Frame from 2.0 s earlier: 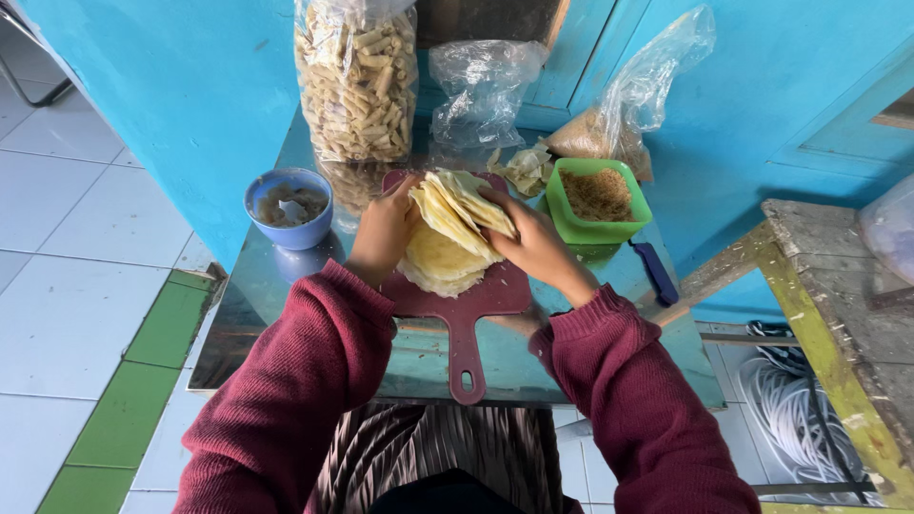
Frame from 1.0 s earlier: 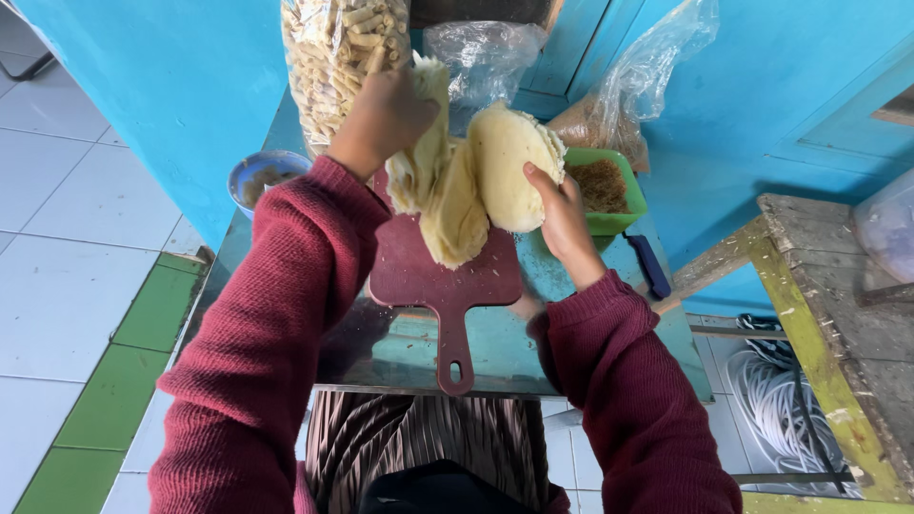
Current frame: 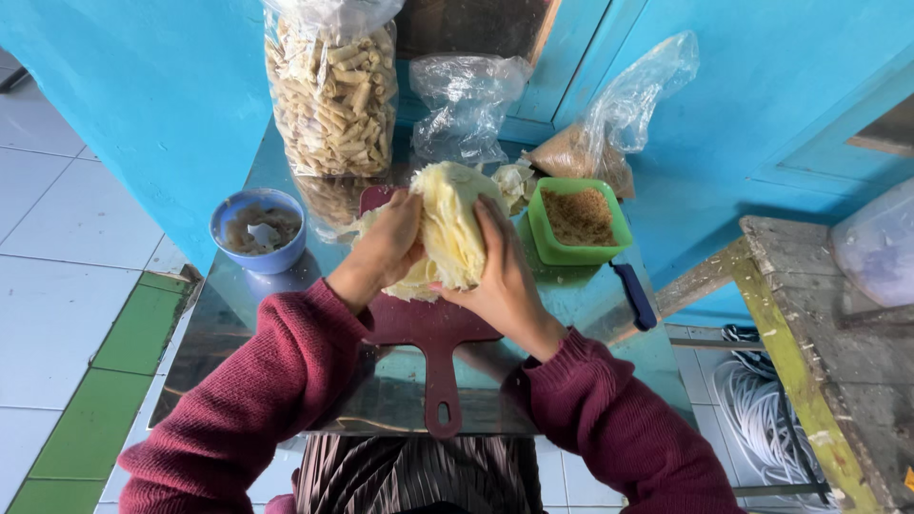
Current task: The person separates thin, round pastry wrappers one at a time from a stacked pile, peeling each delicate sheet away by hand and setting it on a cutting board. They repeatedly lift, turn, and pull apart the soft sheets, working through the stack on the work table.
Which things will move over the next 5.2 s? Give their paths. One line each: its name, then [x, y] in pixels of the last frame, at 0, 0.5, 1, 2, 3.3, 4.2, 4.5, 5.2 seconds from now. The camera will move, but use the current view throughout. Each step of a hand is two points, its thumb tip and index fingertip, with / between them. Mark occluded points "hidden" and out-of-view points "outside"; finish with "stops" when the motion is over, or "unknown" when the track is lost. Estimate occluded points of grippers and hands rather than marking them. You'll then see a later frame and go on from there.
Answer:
stack of round pastry wrappers: [404, 271] [404, 271] [404, 271] [404, 271] [404, 271] [404, 271] [420, 266] [435, 301]
thick stack of pale pastry wrappers: [454, 224] [512, 210] [588, 106] [501, 141] [459, 153] stops
small clear plastic bag: [464, 109] [464, 109] [480, 135] [507, 115] [467, 160] [467, 151] stops
left hand: [421, 187]/[445, 193] [431, 57]/[395, 96] [472, 79]/[470, 64] [522, 210]/[538, 151] [398, 250]/[409, 219] [437, 252]/[419, 215] [440, 270]/[429, 229] [387, 192]/[394, 192]
right hand: [432, 288]/[482, 204] [553, 211]/[535, 202] [655, 143]/[623, 121] [556, 164]/[536, 142] [480, 165]/[472, 154] [491, 211]/[491, 176] [452, 267]/[464, 212] [458, 292]/[448, 266]

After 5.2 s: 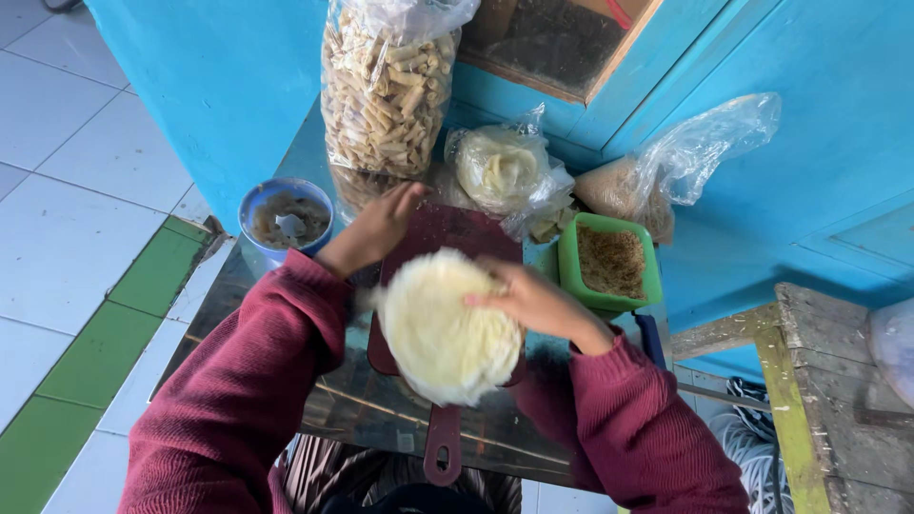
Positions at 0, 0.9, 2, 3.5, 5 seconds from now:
stack of round pastry wrappers: [448, 327] [531, 260] [428, 278] [444, 279] [454, 295]
left hand: [418, 188]/[425, 186] [420, 201]/[428, 179] [413, 187]/[474, 204] [459, 247]/[474, 226] [456, 229]/[470, 231]
right hand: [471, 301]/[465, 272] [567, 245]/[558, 229] [460, 276]/[467, 269] [470, 248]/[474, 242] [508, 211]/[510, 205]

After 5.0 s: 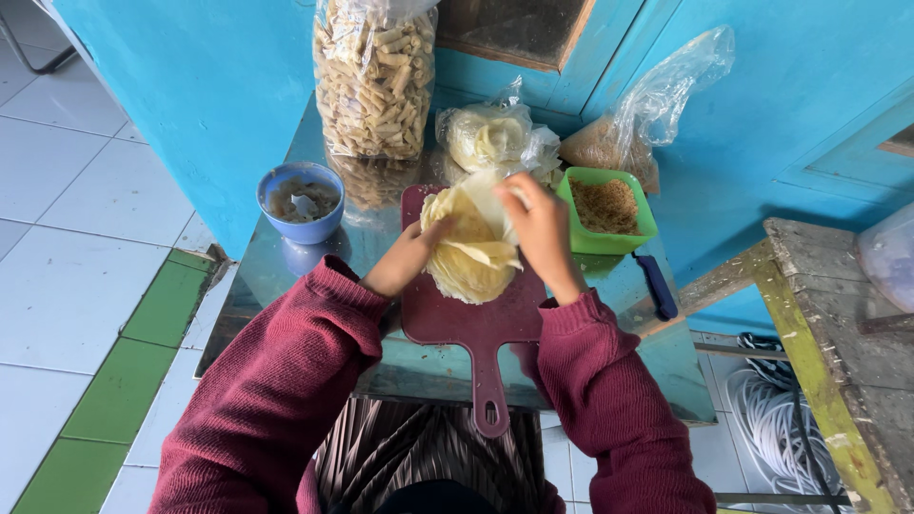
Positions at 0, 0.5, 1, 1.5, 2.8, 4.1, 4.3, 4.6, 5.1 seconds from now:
stack of round pastry wrappers: [466, 243] [428, 194] [398, 172] [405, 176] [452, 206] [455, 223] [457, 225] [459, 234] [433, 202]
single thin pastry wrapper: [493, 197] [554, 199] [472, 226] [470, 244] [473, 279] stops
single thin pastry wrapper: hidden hidden hidden hidden hidden [485, 219] [487, 212] [492, 213] [567, 201]
left hand: [454, 212]/[467, 215] [387, 175]/[413, 164] [357, 164]/[377, 150] [366, 167]/[384, 151] [448, 224]/[457, 206] [451, 207]/[455, 193] [455, 211]/[458, 197] [450, 208]/[460, 206] [396, 178]/[417, 171]
right hand: [500, 188]/[501, 182] [580, 148]/[554, 153] [470, 261]/[460, 240] [480, 284]/[483, 282] [458, 227]/[465, 218] [483, 205]/[481, 196] [490, 191]/[487, 187] [482, 177]/[494, 179] [566, 158]/[556, 154]

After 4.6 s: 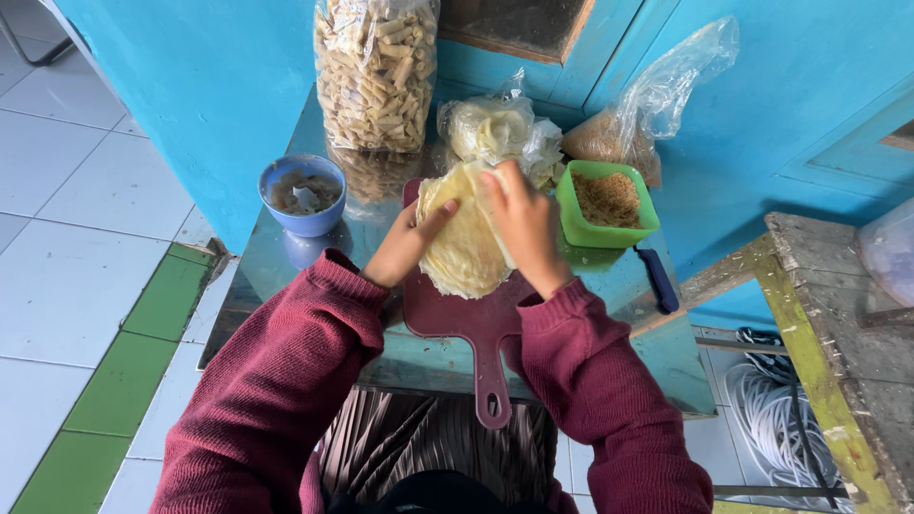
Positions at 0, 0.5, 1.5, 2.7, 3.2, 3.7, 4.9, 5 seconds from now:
stack of round pastry wrappers: [460, 228] [434, 196] [418, 181] [451, 193] [453, 201] [455, 202] stops
single thin pastry wrapper: [494, 207] [569, 195] [475, 248] [474, 276] stops
left hand: [452, 202]/[461, 200] [398, 172]/[418, 165] [384, 161]/[397, 150] [442, 226]/[447, 184] [453, 214]/[448, 183] [456, 208]/[454, 179] [449, 213]/[458, 188] [451, 210]/[461, 184]
right hand: [484, 171]/[495, 173] [568, 152]/[557, 148] [467, 270]/[465, 257] [465, 231]/[467, 221] [480, 215]/[483, 213] [486, 212]/[482, 212] [464, 227]/[464, 224] [467, 224]/[465, 219]

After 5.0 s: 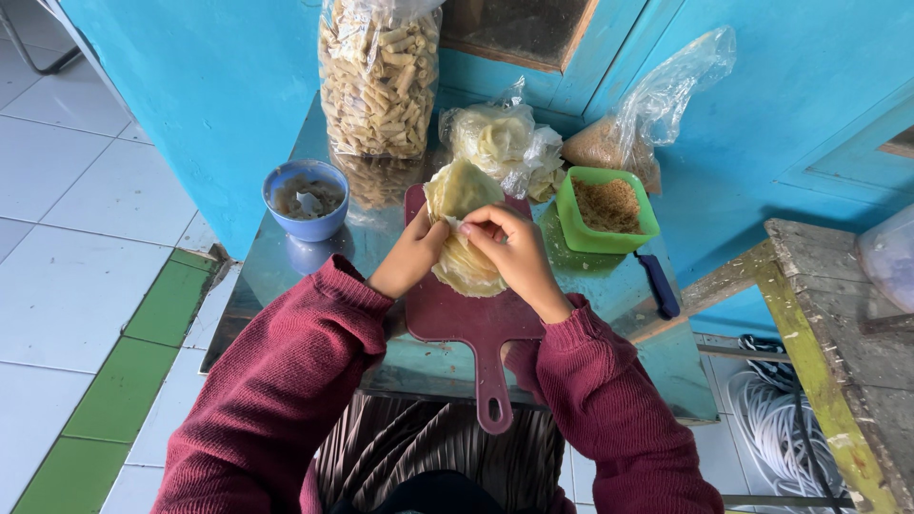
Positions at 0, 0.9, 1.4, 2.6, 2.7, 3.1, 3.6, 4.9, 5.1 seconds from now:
stack of round pastry wrappers: [461, 211] [461, 219] [464, 221] [466, 226] [463, 228] [465, 233] [460, 216] [405, 170] [412, 175]
single thin pastry wrapper: hidden [481, 215] [492, 208] [493, 228] [485, 235] [484, 226] [522, 199] [480, 248] [481, 249]
left hand: [452, 216]/[462, 190] [458, 219]/[448, 182] [450, 207]/[453, 185] [452, 206]/[466, 198] [456, 215]/[469, 201] [458, 209]/[456, 223] [436, 192]/[445, 186] [352, 152]/[364, 154] [364, 154]/[375, 154]
right hand: [467, 230]/[466, 225] [497, 211]/[496, 197] [512, 201]/[513, 199] [517, 191]/[512, 189] [503, 196]/[498, 193] [464, 207]/[486, 196] [547, 165]/[557, 170] [454, 275]/[458, 256] [462, 279]/[462, 272]

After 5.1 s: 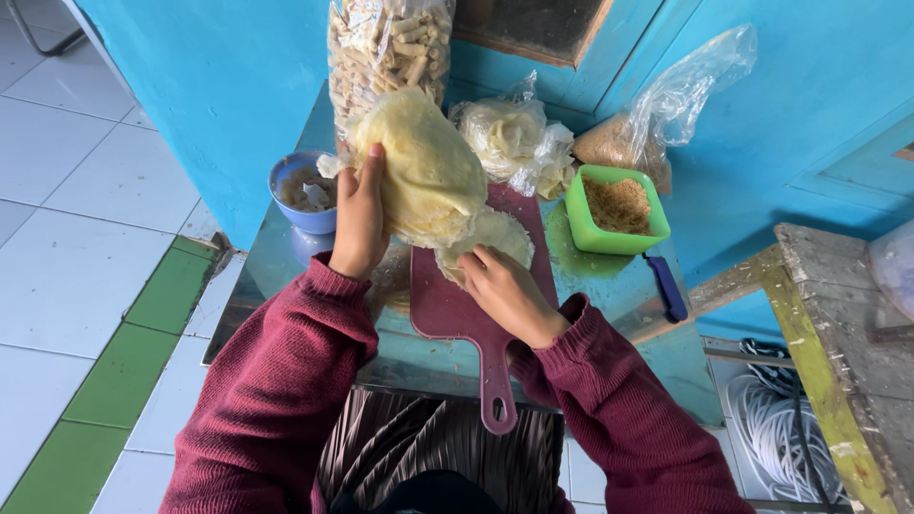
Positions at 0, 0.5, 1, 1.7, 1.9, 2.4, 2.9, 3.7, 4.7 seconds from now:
stack of round pastry wrappers: [418, 168] [440, 179] [448, 192] [457, 232] [446, 217] [416, 186] [440, 188] [447, 192] [458, 192]
single thin pastry wrapper: [487, 246] [473, 272] [473, 272] hidden hidden hidden hidden hidden hidden
single thin pastry wrapper: hidden hidden hidden [510, 204] [549, 173] [486, 242] [477, 270] stops
left hand: [371, 146]/[382, 146] [403, 171]/[422, 155] [426, 190]/[442, 169] [449, 204]/[453, 188] [428, 191]/[432, 176] [396, 165]/[390, 145] [417, 200]/[428, 159] [435, 208]/[447, 179] [459, 226]/[444, 173]
right hand: [466, 275]/[466, 268] [490, 238]/[501, 253] [467, 222]/[473, 221] [521, 164]/[525, 146] [588, 138]/[596, 119] [468, 276]/[461, 246] [475, 236]/[481, 226] [479, 227]/[477, 217] [476, 216]/[478, 209]

